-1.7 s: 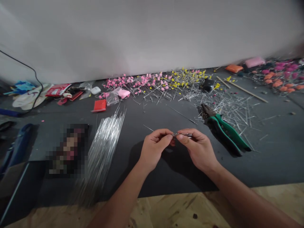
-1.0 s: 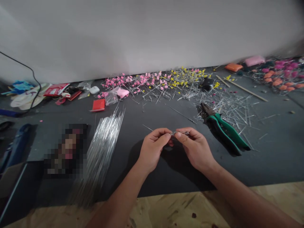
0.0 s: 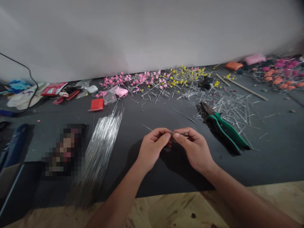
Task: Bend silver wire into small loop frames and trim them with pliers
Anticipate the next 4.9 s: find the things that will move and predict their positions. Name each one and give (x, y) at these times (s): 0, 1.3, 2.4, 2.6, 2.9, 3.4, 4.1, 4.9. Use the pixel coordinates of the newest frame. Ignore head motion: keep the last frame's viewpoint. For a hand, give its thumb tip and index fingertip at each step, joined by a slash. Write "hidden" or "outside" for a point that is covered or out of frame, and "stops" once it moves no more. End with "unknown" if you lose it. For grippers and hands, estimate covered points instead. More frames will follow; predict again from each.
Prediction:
right hand: (175, 136)/(175, 133) (173, 138)/(173, 137) (173, 137)/(170, 136) (173, 137)/(171, 136) (172, 139)/(170, 138) stops

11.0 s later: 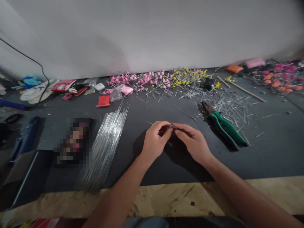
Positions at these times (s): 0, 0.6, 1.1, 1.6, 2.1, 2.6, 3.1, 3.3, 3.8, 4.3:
left hand: (172, 130)/(172, 126) (172, 129)/(174, 131) (172, 128)/(174, 132) (173, 128)/(174, 131) (172, 128)/(172, 132) (172, 128)/(172, 130) (172, 127)/(173, 128) (173, 127)/(174, 127) (178, 132)/(176, 126) (171, 125)/(168, 124)
right hand: (177, 132)/(172, 126) (176, 130)/(175, 127) (176, 130)/(175, 130) (175, 130)/(175, 130) (175, 130)/(173, 129) (175, 130)/(172, 129) (176, 129)/(173, 129) (176, 129)/(174, 129) (183, 126)/(182, 125) (214, 119)/(214, 113)

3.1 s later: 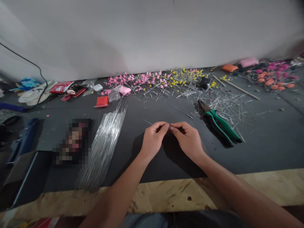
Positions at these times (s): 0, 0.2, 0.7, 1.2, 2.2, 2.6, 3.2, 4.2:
small silver wire loop frame: (170, 127) (170, 127) (173, 124) (167, 123) (169, 127) (168, 130) (167, 130) (161, 125)
green-handled pliers: (215, 120) (215, 120) (215, 120) (213, 120) (219, 124) (213, 136) (201, 158) (198, 133)
left hand: (168, 126)/(170, 126) (169, 125)/(170, 125) (174, 130)/(172, 124) (167, 124)/(164, 123) (165, 126)/(166, 122) (165, 128)/(166, 124) (166, 129)/(168, 125) (164, 129)/(159, 125)
right hand: (172, 127)/(170, 127) (173, 127)/(170, 127) (178, 124)/(178, 123) (208, 117)/(208, 111) (225, 130)/(216, 127) unknown

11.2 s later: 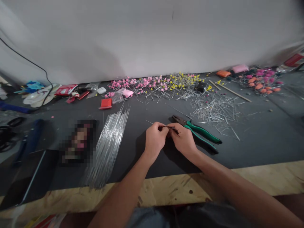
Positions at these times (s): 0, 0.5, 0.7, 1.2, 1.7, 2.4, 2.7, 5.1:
small silver wire loop frame: (168, 127) (168, 128) (168, 126) (168, 126) (167, 126) (167, 126) (167, 126) (162, 129)
left hand: (165, 129)/(166, 128) (165, 129)/(167, 127) (167, 128)/(168, 125) (167, 126)/(168, 126) (165, 127)/(168, 127) (164, 126)/(166, 127) (163, 126)/(166, 127) (161, 122)/(162, 122)
right hand: (171, 130)/(165, 128) (170, 128)/(166, 127) (171, 126)/(168, 126) (171, 126)/(168, 126) (170, 126)/(168, 126) (171, 126)/(168, 126) (171, 126)/(168, 127) (210, 145)/(209, 137)

